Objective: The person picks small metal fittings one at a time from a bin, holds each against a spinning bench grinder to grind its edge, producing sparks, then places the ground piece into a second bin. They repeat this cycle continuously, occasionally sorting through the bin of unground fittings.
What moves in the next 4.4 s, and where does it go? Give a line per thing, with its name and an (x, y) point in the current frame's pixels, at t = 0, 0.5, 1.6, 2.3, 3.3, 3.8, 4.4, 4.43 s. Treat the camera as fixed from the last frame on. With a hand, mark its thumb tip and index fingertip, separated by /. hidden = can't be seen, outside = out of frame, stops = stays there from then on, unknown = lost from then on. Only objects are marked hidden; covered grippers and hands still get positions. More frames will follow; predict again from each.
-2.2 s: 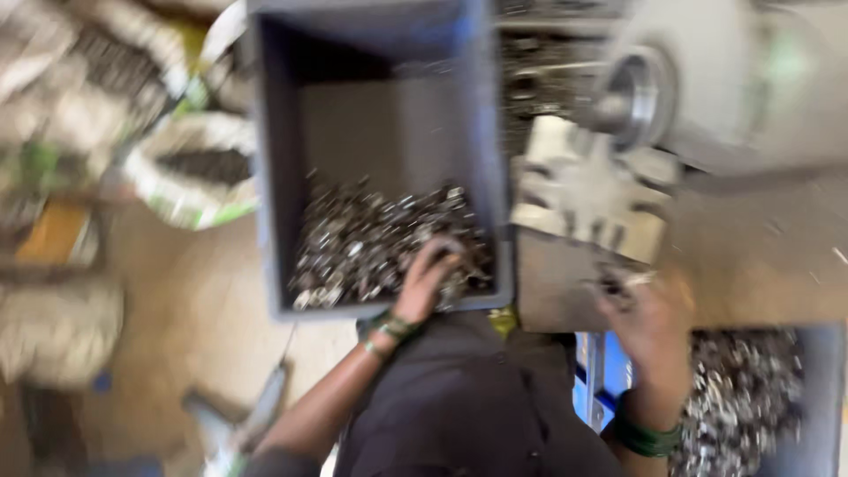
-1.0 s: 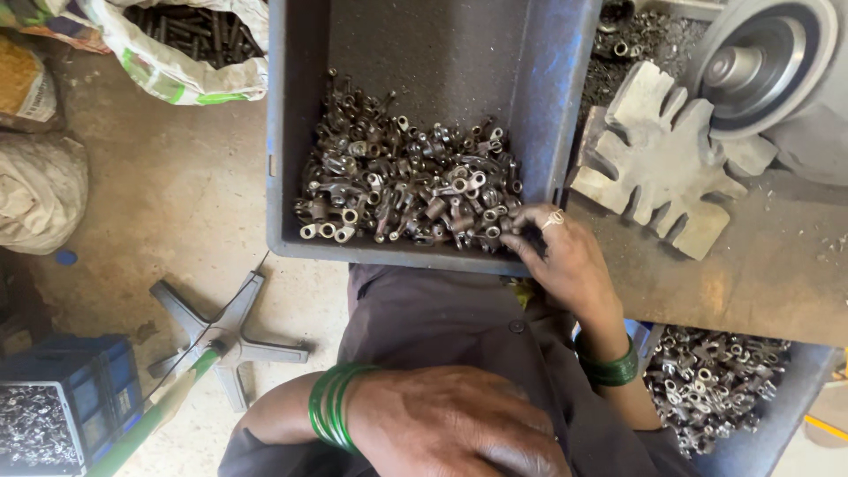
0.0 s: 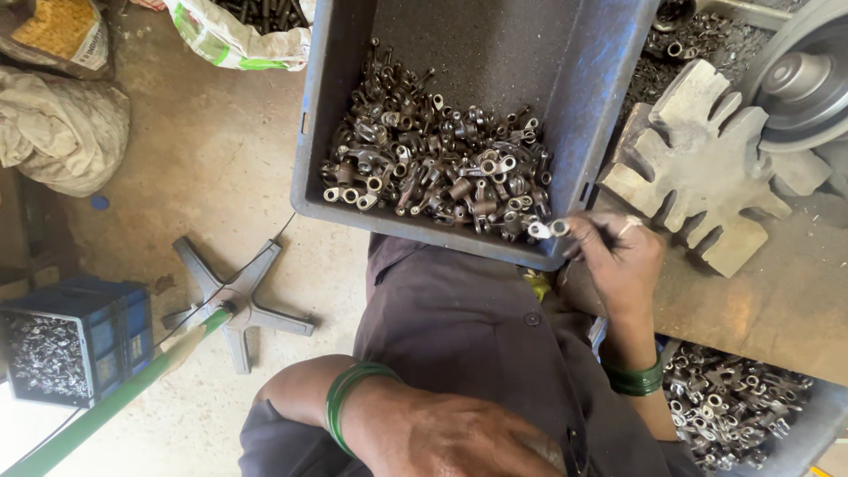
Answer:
small metal rocker fitting: (551, 229) (531, 229) (611, 219) (713, 221) (736, 223) (728, 199) (705, 192) (705, 190)
left hand: outside (450, 472)/(486, 460) outside/(420, 462) outside (437, 427)/(459, 453) outside (417, 183)/(362, 107) (418, 180)/(368, 103)
right hand: (569, 220)/(570, 219) (537, 241)/(548, 219) (612, 234)/(623, 216) (704, 237)/(715, 231) (724, 248)/(752, 254) (713, 223)/(725, 220) (691, 208)/(719, 211) (692, 208)/(718, 209)

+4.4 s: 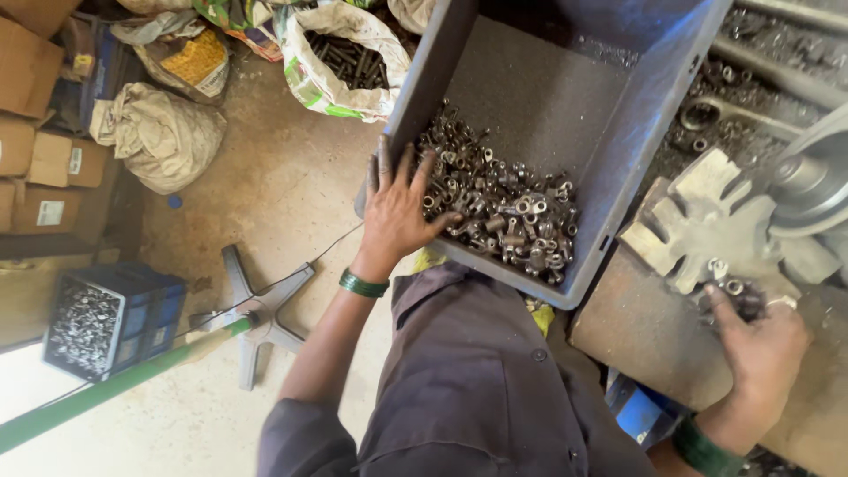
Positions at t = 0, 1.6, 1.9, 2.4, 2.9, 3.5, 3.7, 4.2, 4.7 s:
small metal rocker fitting: (727, 280) hidden (758, 276) (711, 281) (729, 252) (727, 249) (719, 253) (709, 255) (716, 246)
handful of metal fittings: hidden (480, 143) (453, 139) (483, 193) (480, 231) (478, 226) (479, 222) (478, 222) (472, 223)
left hand: (457, 218)/(429, 147) (492, 154)/(496, 127) (469, 148)/(470, 132) (486, 207)/(495, 174) (491, 244)/(498, 216) (487, 245)/(494, 211) (489, 242)/(495, 207) (488, 244)/(494, 208) (479, 244)/(486, 209)
right hand: (713, 294)/(740, 300) (689, 197)/(712, 190) (740, 277)/(767, 276) (701, 288)/(724, 288) (716, 262)/(730, 268) (717, 256)/(730, 265) (706, 260)/(721, 272) (701, 270)/(720, 274) (708, 255)/(724, 264)

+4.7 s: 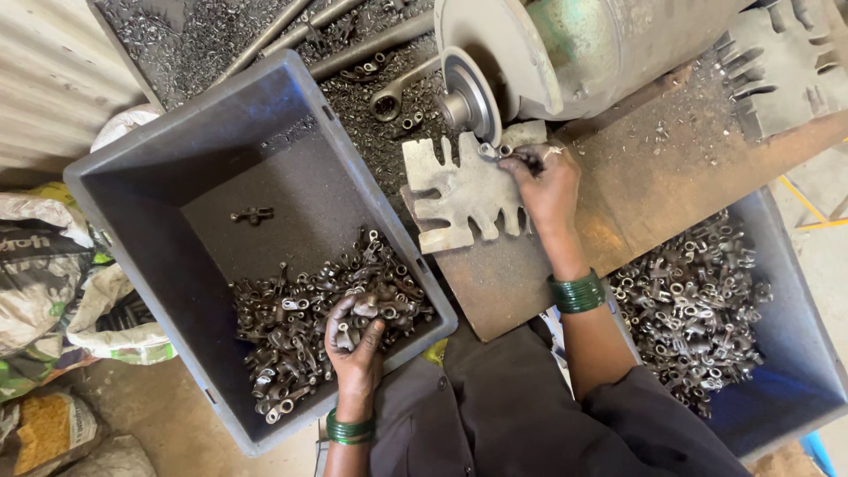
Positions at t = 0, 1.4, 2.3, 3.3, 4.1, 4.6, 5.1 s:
small metal rocker fitting: (500, 151) (505, 153) (590, 231) hidden hidden hidden hidden
handful of metal fittings: (358, 321) (365, 314) (318, 322) (359, 327) hidden hidden hidden
small metal rocker fitting: hidden hidden hidden (391, 304) (412, 305) (404, 308) (406, 299)
left hand: (380, 325)/(354, 300) (389, 319)/(364, 294) (342, 321)/(318, 295) (375, 321)/(353, 310) (356, 326)/(333, 299) (277, 204)/(275, 200) outside
right hand: (502, 161)/(517, 154) (513, 162)/(526, 155) (609, 254)/(620, 249) (400, 313)/(392, 294) (420, 299)/(416, 292) (413, 318)/(401, 295) (412, 311)/(407, 290)

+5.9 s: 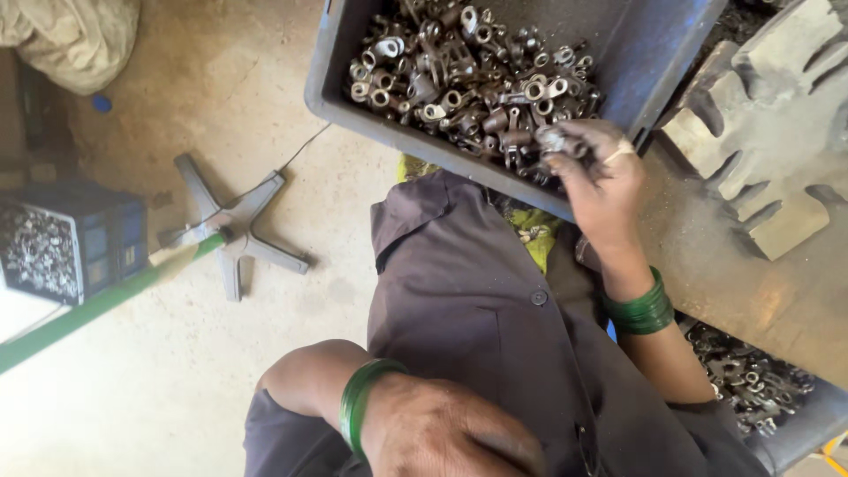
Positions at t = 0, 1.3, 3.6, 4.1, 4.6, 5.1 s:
small metal rocker fitting: (563, 142) (628, 165) hidden hidden hidden (492, 98)
left hand: outside (465, 132)/(454, 33) unknown
right hand: (555, 153)/(570, 126) (628, 170)/(633, 155) unknown

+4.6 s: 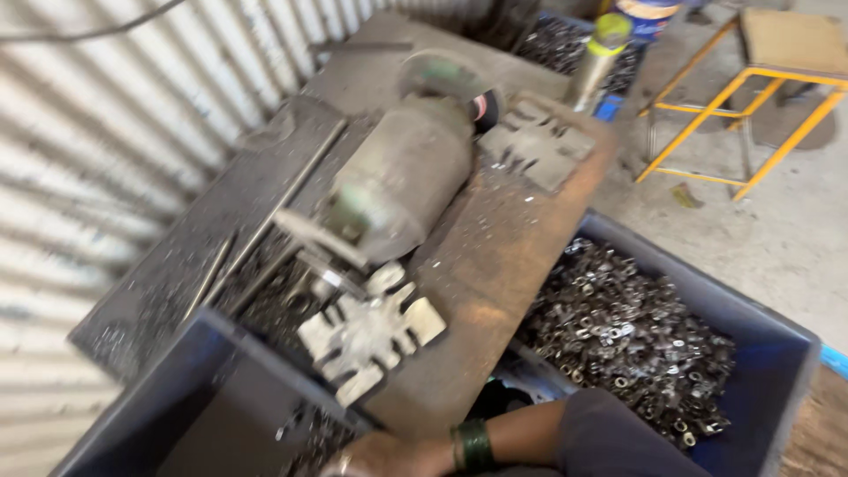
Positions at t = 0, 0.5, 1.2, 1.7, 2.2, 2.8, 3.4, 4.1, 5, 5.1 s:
small metal rocker fitting: hidden (345, 468) (405, 343) (398, 290) (397, 285) (394, 283) (399, 285) (398, 281) stops
handful of dark metal fittings: hidden outside outside (329, 475) (333, 473) (334, 469) (332, 466) (335, 467) stops
right hand: outside/(330, 465) (360, 473)/(341, 456) (394, 362)/(387, 340) (403, 301)/(413, 287) (403, 290)/(411, 277) (401, 288)/(410, 277) (405, 295)/(416, 288) (403, 292)/(420, 285) (409, 289)/(419, 279) (407, 284)/(420, 274)

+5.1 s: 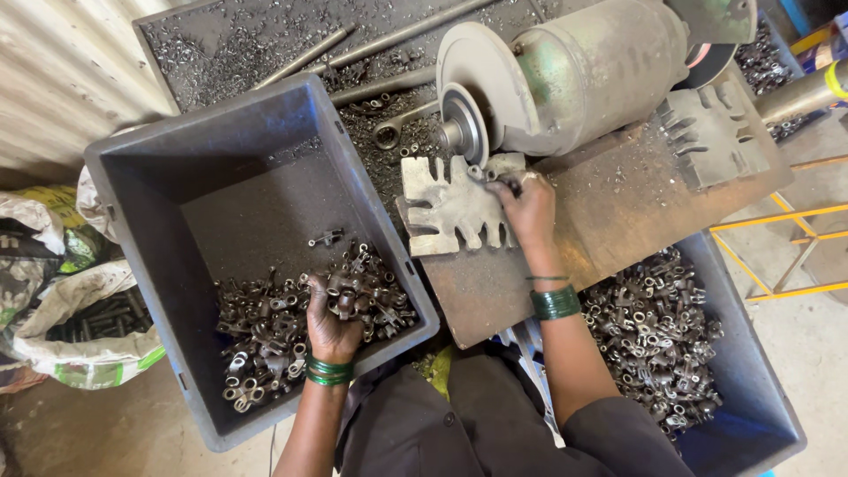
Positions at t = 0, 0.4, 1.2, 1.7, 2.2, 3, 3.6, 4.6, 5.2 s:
handful of dark metal fittings: (344, 298) (343, 299) (373, 275) (376, 268) (369, 278) (376, 285) (339, 312) (349, 294) (332, 278)
dark metal rocker fitting: (326, 238) (326, 238) (326, 238) (326, 238) (326, 238) (326, 238) (331, 236) (393, 219) (485, 196)
left hand: (310, 280)/(332, 279) (308, 281)/(324, 280) (354, 262)/(358, 257) (358, 247)/(363, 246) (357, 258)/(362, 263) (395, 285)/(377, 277) (310, 288)/(320, 295) (319, 280)/(328, 274) (298, 262)/(315, 270)
right hand: (489, 186)/(505, 185) (490, 183)/(506, 181) outside/(488, 474) outside (556, 472)/(550, 464) (410, 298)/(399, 269) (346, 240)/(344, 231) (393, 232)/(397, 217) (485, 211)/(499, 205)

